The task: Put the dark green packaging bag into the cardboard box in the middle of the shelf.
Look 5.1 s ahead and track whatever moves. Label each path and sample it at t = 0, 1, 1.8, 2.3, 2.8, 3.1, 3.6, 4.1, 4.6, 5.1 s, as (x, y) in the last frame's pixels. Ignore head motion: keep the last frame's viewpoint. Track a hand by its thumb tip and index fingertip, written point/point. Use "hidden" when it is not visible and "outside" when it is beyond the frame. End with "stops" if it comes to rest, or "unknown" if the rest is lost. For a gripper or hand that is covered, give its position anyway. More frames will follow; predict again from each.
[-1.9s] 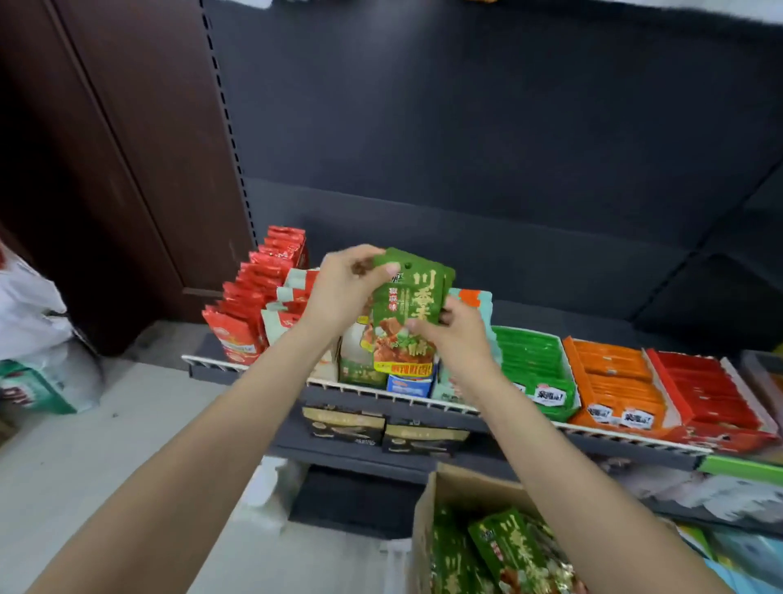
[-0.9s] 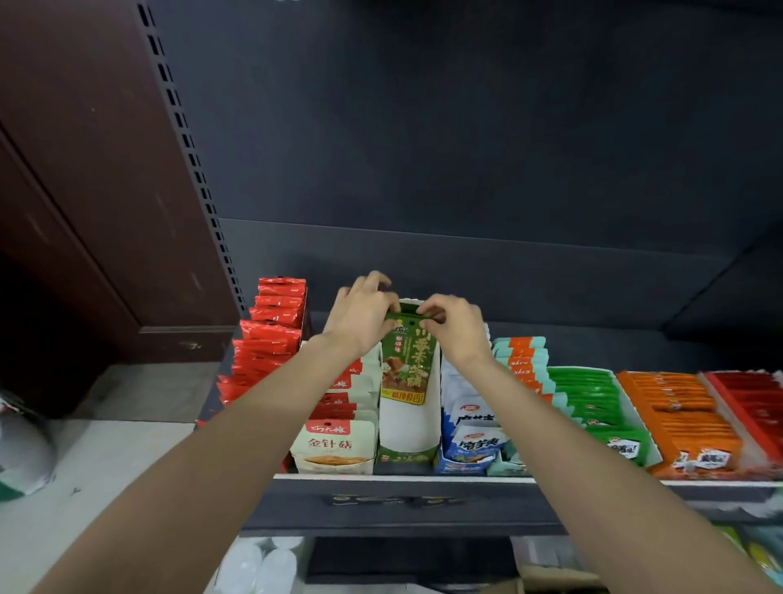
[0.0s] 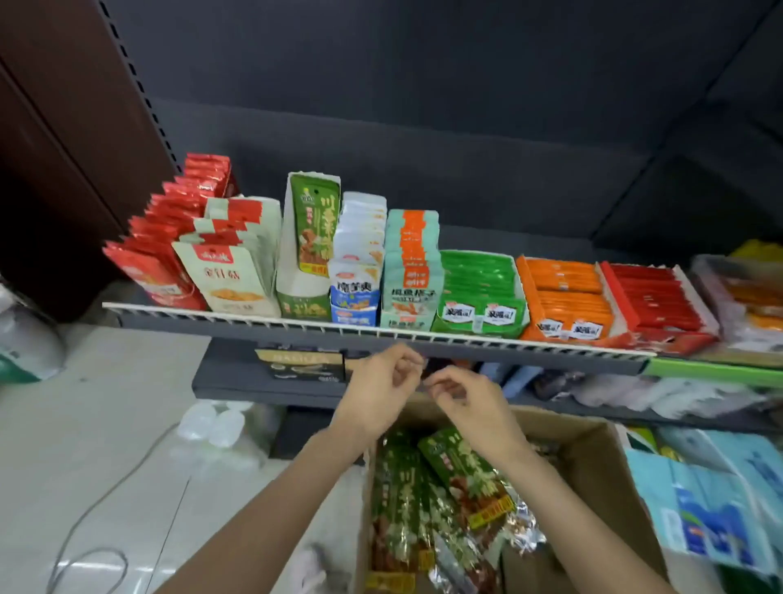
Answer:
bunch of dark green snack pouches: (462, 475) (446, 486) (398, 288) (317, 177) (313, 229) (311, 231) (311, 244) stops
bunch of dark green snack pouches: hidden hidden hidden hidden hidden hidden (416, 494) (416, 494) (422, 504) (461, 474)
left hand: (416, 367)/(422, 363) (415, 508)/(423, 511) (365, 320)/(373, 273) (292, 183)/(285, 142) (292, 192)/(295, 188) (292, 180)/(296, 167) (376, 332)/(380, 320) (425, 520)/(421, 520) (432, 541)/(389, 496) (447, 479)/(425, 468)
right hand: (435, 391)/(421, 386) (482, 496)/(481, 450) (403, 288)/(404, 305) (326, 164)/(325, 174) (322, 199)/(322, 190) (322, 191)/(318, 181) (407, 349)/(397, 346) (463, 517)/(457, 498) (446, 526)/(444, 501) (502, 450)/(488, 439)

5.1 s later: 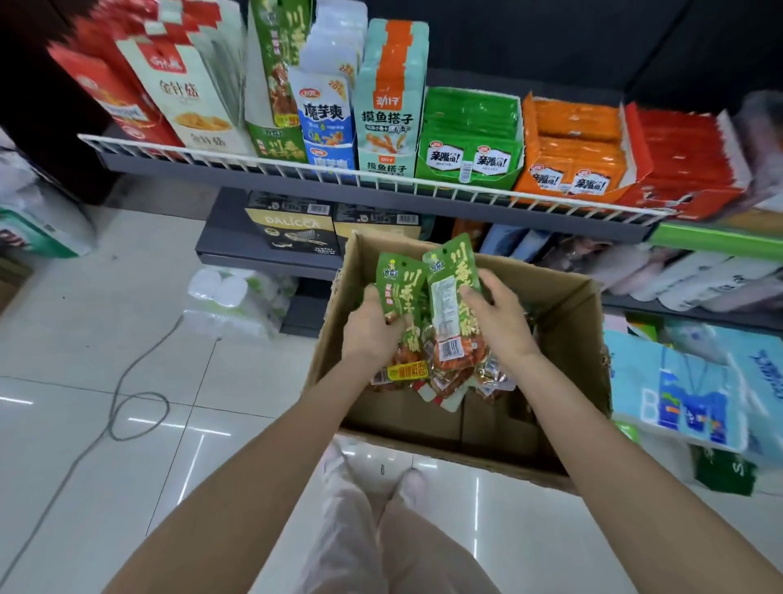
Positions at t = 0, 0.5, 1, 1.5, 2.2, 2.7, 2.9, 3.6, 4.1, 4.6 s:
bunch of dark green snack pouches: (426, 312) (338, 153) outside (280, 6) (275, 48) stops
bunch of dark green snack pouches: hidden hidden hidden hidden hidden (399, 342) (399, 342) (421, 315) (420, 199) (350, 44)
left hand: (408, 312)/(389, 303) (316, 103)/(335, 118) outside outside outside (336, 172)/(348, 161) (398, 279)/(405, 273) (401, 321)/(390, 308) (402, 203)/(400, 189) (303, 18)/(335, 30)
right hand: (461, 281)/(450, 272) (314, 152)/(363, 69) outside (265, 2)/outside outside (373, 186)/(358, 176) (423, 296)/(415, 279) (452, 292)/(447, 314) (420, 181)/(446, 170) (351, 19)/(356, 16)

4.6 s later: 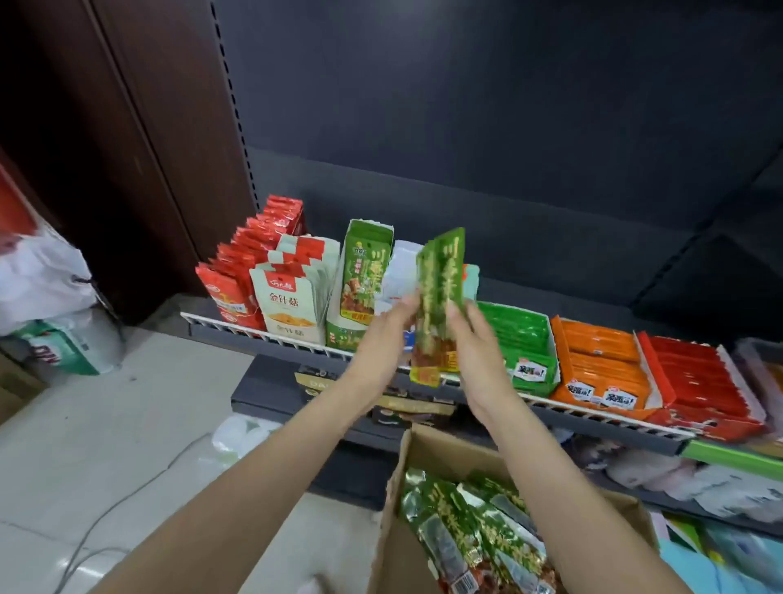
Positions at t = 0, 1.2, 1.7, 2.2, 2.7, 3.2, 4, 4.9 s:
bunch of dark green snack pouches: (437, 304) (364, 235) (358, 273) (356, 282) stops
bunch of dark green snack pouches: (450, 539) (450, 539) (450, 539) (450, 539) (446, 539) (470, 461) (408, 290) (373, 233)
left hand: (412, 297)/(429, 296) (359, 220)/(356, 201) (363, 232)/(367, 219) (460, 418)/(458, 410) (442, 545)/(442, 548) (481, 473)/(466, 461) (405, 307)/(399, 254) (355, 223)/(365, 211)
right hand: (446, 299)/(443, 287) (363, 242)/(365, 227) (385, 240)/(381, 230) (476, 436)/(467, 422) (466, 548)/(476, 538) (492, 484)/(501, 463) (414, 257)/(390, 254) (371, 224)/(374, 214)

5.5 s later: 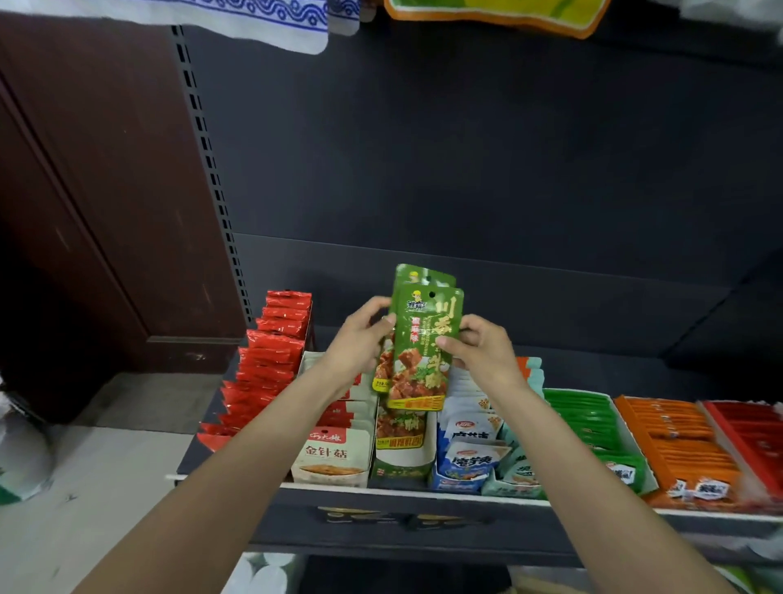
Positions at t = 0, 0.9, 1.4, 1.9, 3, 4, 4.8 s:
bunch of dark green snack pouches: (418, 339) (414, 353) (407, 405) (411, 429) stops
bunch of dark green snack pouches: outside outside outside outside outside (549, 520) (416, 352)
left hand: (393, 310)/(409, 312) (408, 335)/(402, 301) (402, 366)/(393, 345) (509, 442)/(514, 421) outside (586, 517)/(510, 476) (405, 328)/(415, 328)
right hand: (437, 340)/(442, 335) (425, 359)/(435, 347) (428, 369)/(424, 348) (535, 436)/(518, 431) outside (616, 554)/(580, 527) (431, 354)/(429, 333)

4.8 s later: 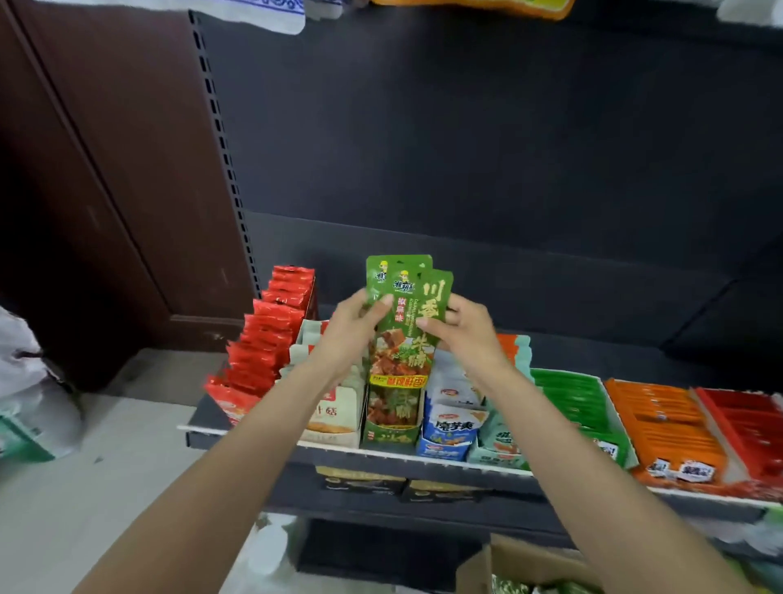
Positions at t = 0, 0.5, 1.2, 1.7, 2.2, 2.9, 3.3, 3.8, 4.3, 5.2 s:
bunch of dark green snack pouches: (405, 322) (404, 319) (398, 335) (396, 381) stops
bunch of white and red enoki mushroom pouches: outside outside outside outside outside outside outside (620, 553) (430, 413) (329, 360)
left hand: (392, 297)/(401, 297) (381, 292)/(386, 289) (397, 301)/(387, 286) (395, 343)/(397, 323) (522, 505)/(531, 499) outside outside (565, 519)/(594, 524) (469, 448)/(411, 369) (321, 386)/(322, 339)
right hand: (417, 322)/(416, 303) (420, 323)/(422, 302) (409, 334)/(409, 322) (412, 346)/(404, 333) (546, 513)/(532, 512) outside outside (659, 542)/(642, 567) (441, 416)/(431, 425) (343, 365)/(325, 357)

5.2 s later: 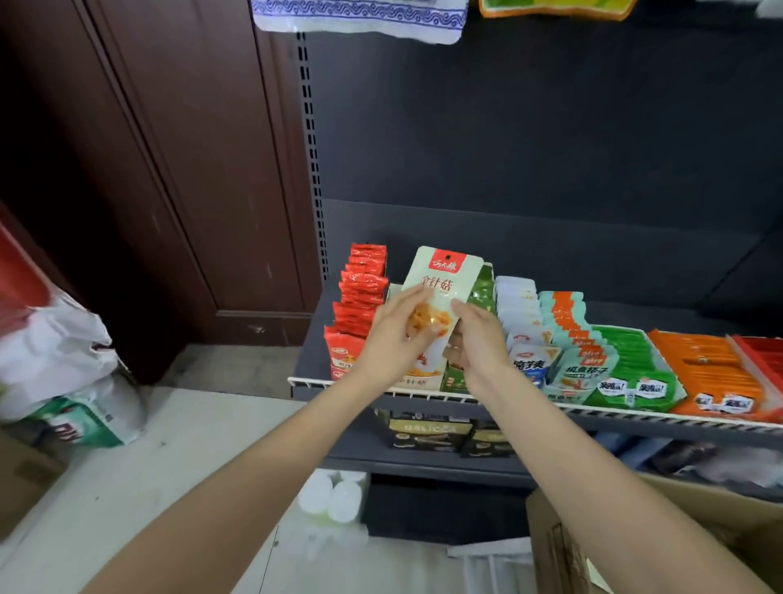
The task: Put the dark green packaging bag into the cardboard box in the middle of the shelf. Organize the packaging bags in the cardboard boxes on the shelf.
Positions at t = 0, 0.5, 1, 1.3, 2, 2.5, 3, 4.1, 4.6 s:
bunch of white and red enoki mushroom pouches: (436, 304) (441, 268) (429, 271) (403, 301) (417, 316) (422, 311) stops
white and red enoki mushroom pouch: (606, 562) (606, 562) (606, 562) (606, 562) (606, 562) (606, 562) (606, 562) (621, 550) (617, 566)
left hand: (436, 322)/(429, 287) (391, 289)/(393, 268) (394, 323)/(404, 308) (392, 326)/(403, 313) (399, 321)/(402, 312) (438, 316)/(441, 308) (663, 514)/(655, 500) (614, 527)/(621, 535) (611, 537)/(608, 541)
right hand: (452, 304)/(435, 300) (454, 281)/(449, 263) (442, 282)/(434, 264) (427, 302)/(427, 297) (454, 307)/(438, 306) (468, 315)/(458, 302) (685, 532)/(675, 520) outside/(644, 549) (660, 583)/(610, 550)

